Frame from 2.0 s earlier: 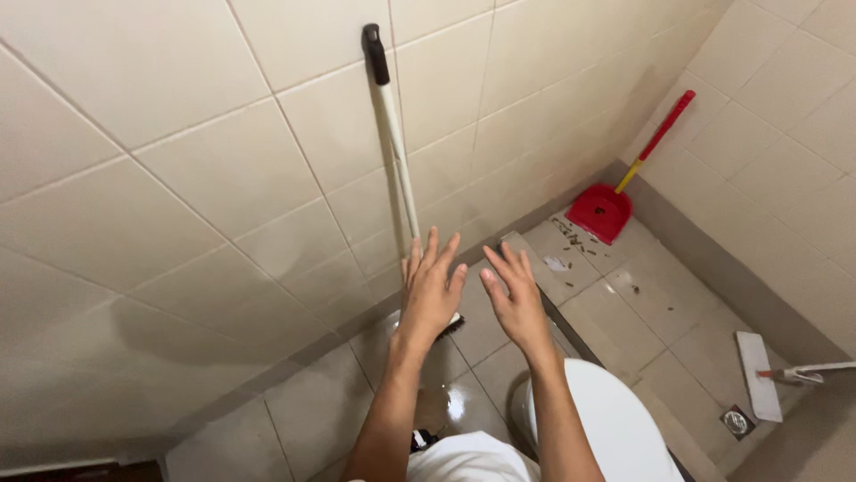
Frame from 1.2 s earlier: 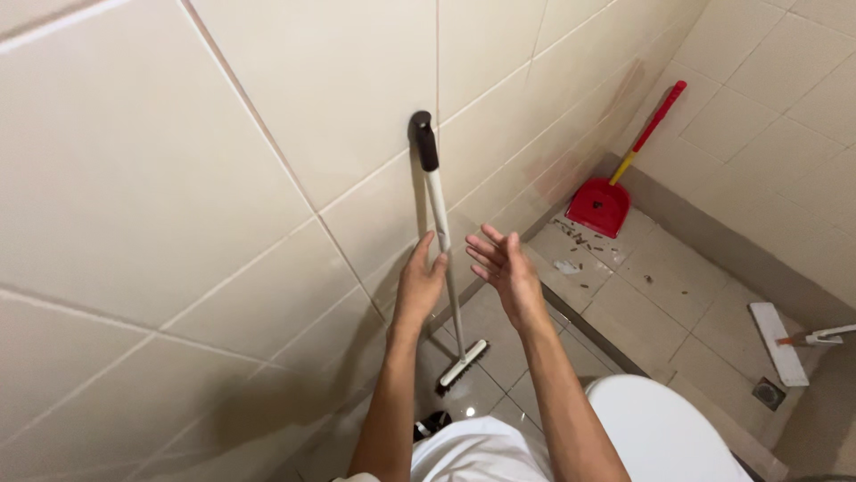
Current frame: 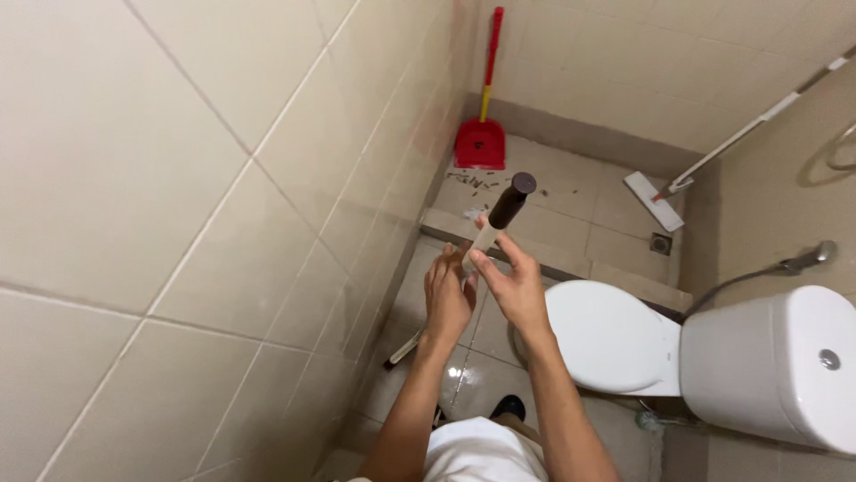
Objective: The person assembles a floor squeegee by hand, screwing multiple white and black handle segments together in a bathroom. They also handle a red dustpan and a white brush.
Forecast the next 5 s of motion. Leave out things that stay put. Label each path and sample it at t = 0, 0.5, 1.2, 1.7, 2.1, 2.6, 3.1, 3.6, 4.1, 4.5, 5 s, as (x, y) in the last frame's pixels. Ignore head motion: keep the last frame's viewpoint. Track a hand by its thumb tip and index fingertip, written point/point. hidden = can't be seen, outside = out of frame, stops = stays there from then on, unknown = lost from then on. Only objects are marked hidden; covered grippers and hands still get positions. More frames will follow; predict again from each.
long white floor brush with black grip: (467, 264) (548, 206) (682, 56) outside outside outside outside outside outside outside outside
left hand: (472, 275)/(464, 240) (540, 224)/(539, 206) (663, 95)/(660, 75) (703, 7)/outside outside outside outside outside outside outside outside
right hand: (472, 256)/(480, 221) (590, 174)/(603, 144) (737, 22)/outside outside outside outside outside outside outside outside outside

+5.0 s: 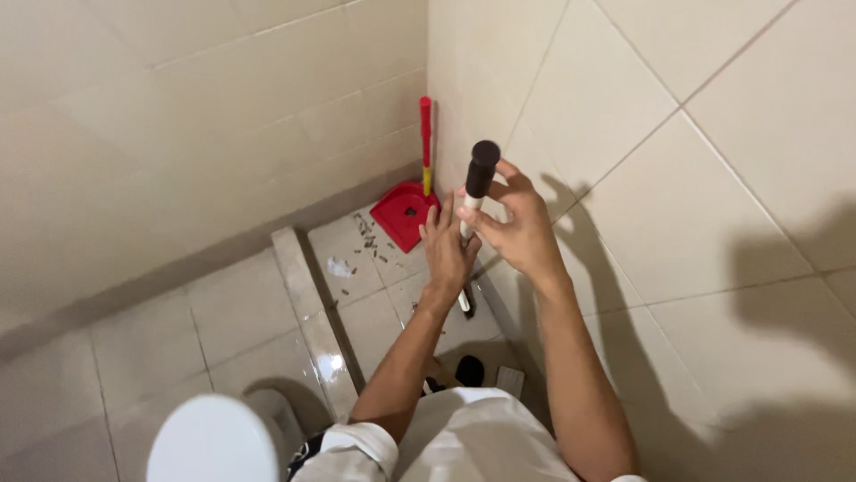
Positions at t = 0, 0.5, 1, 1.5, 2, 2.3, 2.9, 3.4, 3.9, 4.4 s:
long white floor brush with black grip: (465, 236) (457, 235) (432, 282) (365, 295) (352, 320) (327, 306) (346, 316) (329, 303) (346, 315) (339, 293)
left hand: (477, 242)/(466, 202) (462, 240)/(457, 217) (441, 282)/(440, 257) (379, 292)/(379, 266) (381, 313)/(379, 287) (352, 299)/(351, 270) (381, 306)/(377, 272) (356, 293)/(351, 261) (377, 306)/(372, 285) (366, 278)/(355, 256)
right hand: (462, 212)/(464, 189) (471, 210)/(477, 187) (393, 255)/(403, 212) (321, 286)/(332, 265) (281, 291)/(284, 264) (274, 292)/(280, 270) (277, 285)/(289, 267) (278, 291)/(289, 271) (279, 279)/(294, 259) (297, 286)/(308, 267)

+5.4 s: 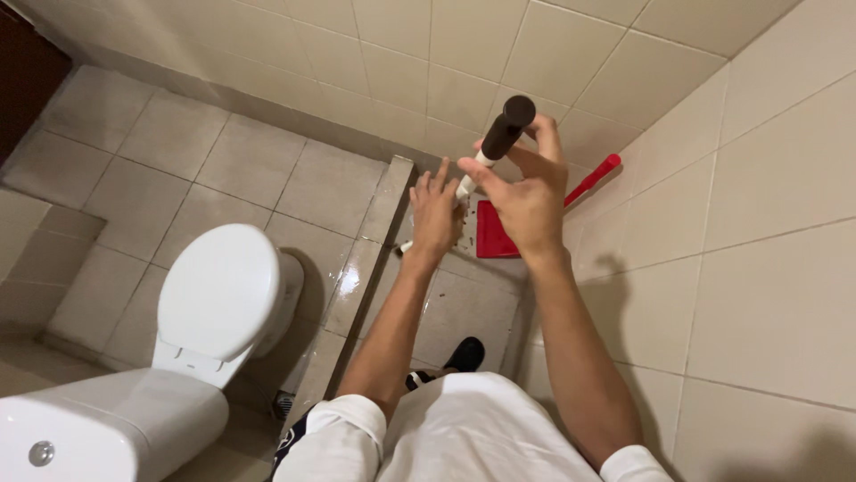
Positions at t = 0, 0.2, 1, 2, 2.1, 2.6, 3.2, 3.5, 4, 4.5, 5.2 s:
long white floor brush with black grip: (460, 197) (468, 197) (480, 216) (477, 212) (479, 210) (471, 210) (484, 215) (480, 200) (487, 195) (502, 168) (542, 160)
left hand: (456, 209)/(461, 180) (465, 210)/(466, 186) (485, 212)/(470, 203) (479, 215)/(473, 197) (480, 218)/(474, 195) (478, 217)/(468, 187) (489, 223)/(479, 197) (481, 205)/(472, 177) (494, 204)/(483, 185) (500, 182)/(492, 174) (532, 179)/(533, 156)
right hand: (461, 163)/(482, 149) (476, 156)/(496, 140) (489, 169)/(498, 159) (476, 169)/(489, 149) (473, 163)/(489, 144) (473, 167)/(486, 153) (487, 156)/(507, 128) (484, 172)/(495, 156) (524, 151)/(520, 131) (567, 127)/(560, 104) (613, 87)/(629, 40)

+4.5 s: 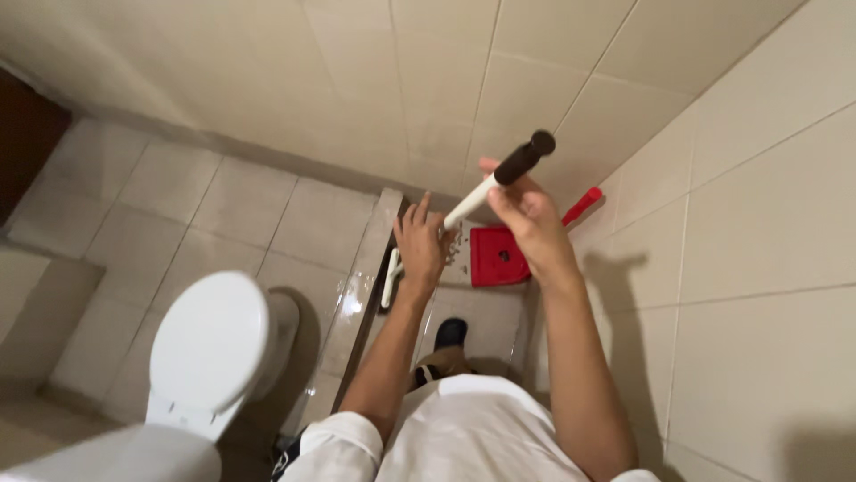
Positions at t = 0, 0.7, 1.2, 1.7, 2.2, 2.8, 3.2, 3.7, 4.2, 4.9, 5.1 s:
long white floor brush with black grip: (445, 224) (486, 212) (491, 211) (492, 212) (491, 202) (502, 208) (494, 193) (495, 204) (513, 208) stops
left hand: (453, 231)/(444, 223) (488, 223)/(487, 201) (484, 227)/(488, 210) (488, 226)/(490, 205) (475, 215)/(487, 197) (491, 224)/(498, 206) (480, 207)/(488, 192) (482, 220)/(488, 201) (506, 222)/(507, 202) (500, 220)/(506, 206) (509, 223)/(511, 206)
right hand: (490, 191)/(484, 167) (526, 153)/(539, 105) (562, 149)/(592, 99) (544, 153)/(555, 111) (559, 153)/(566, 127) (545, 160)/(556, 136) (539, 172)/(551, 151) (551, 165)/(563, 126) (559, 151)/(587, 111) (603, 135)/(615, 106) (597, 132)/(610, 104)

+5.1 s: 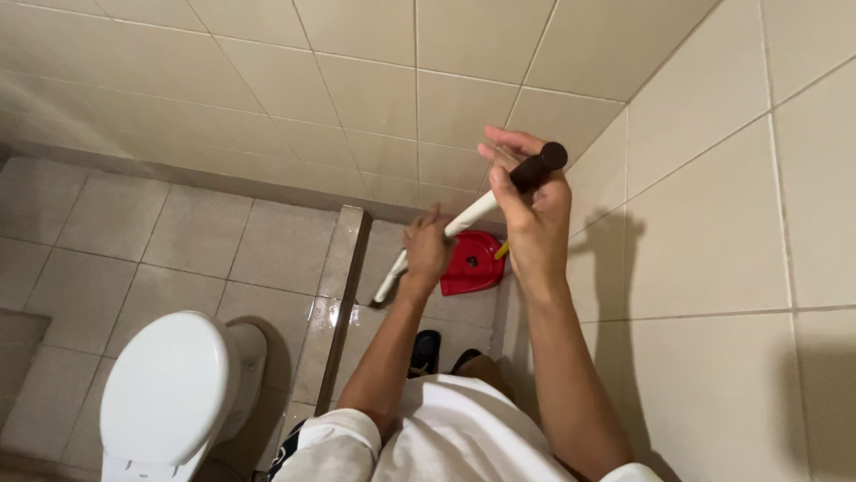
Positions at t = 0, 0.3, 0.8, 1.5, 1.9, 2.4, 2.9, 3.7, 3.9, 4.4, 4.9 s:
long white floor brush with black grip: (447, 233) (485, 229) (462, 222) (492, 219) (468, 222) (517, 227) (489, 228) (484, 229) (465, 232) (495, 237) (471, 245)
left hand: (453, 242)/(453, 224) (491, 239)/(493, 214) (459, 230)/(465, 215) (492, 231)/(494, 209) (468, 231)/(471, 217) (522, 234)/(519, 224) (485, 246)/(492, 225) (480, 242)/(494, 217) (458, 242)/(473, 219) (493, 246)/(510, 221) (472, 255)/(481, 234)
right hand: (494, 168)/(505, 136) (506, 148)/(518, 121) (532, 157)/(554, 107) (545, 142)/(566, 89) (540, 149)/(566, 115) (595, 141)/(617, 102) (587, 156)/(612, 120) (599, 157)/(617, 117) (575, 183)/(598, 142) (557, 186)/(599, 145) (563, 206)/(587, 175)

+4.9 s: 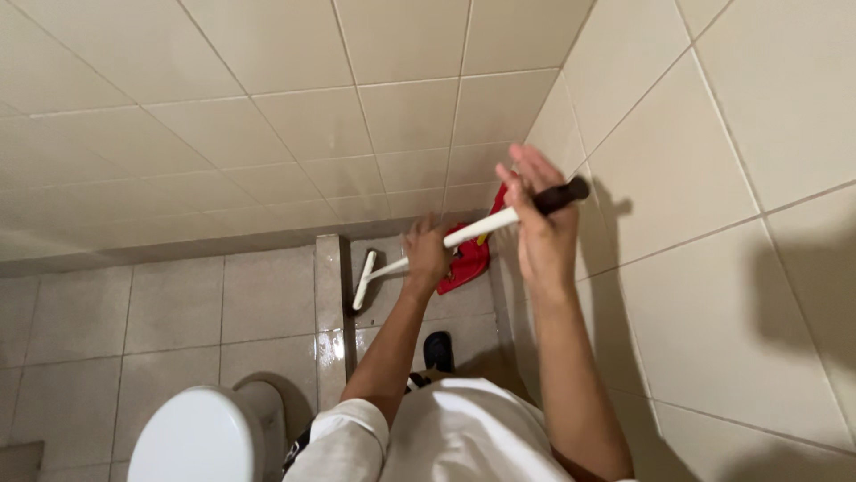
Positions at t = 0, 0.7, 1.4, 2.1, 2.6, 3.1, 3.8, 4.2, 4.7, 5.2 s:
long white floor brush with black grip: (445, 242) (478, 249) (432, 327) (357, 325) (335, 351) (344, 334) (407, 324) (472, 319) (447, 306) (488, 314)
left hand: (451, 250)/(454, 227) (482, 248)/(487, 229) (438, 319)/(431, 297) (389, 303)/(383, 289) (376, 339)/(373, 316) (379, 318)/(378, 294) (424, 321)/(421, 298) (483, 309)/(473, 283) (451, 299)/(446, 270) (489, 310)/(491, 290)
right hand: (516, 183)/(529, 147) (519, 212)/(527, 171) (461, 256)/(470, 206) (331, 285)/(349, 228) (283, 286)/(299, 264) (305, 339)/(314, 324) (409, 276)/(422, 253) (445, 274)/(454, 262) (478, 270)/(480, 260) (478, 268)/(483, 232)

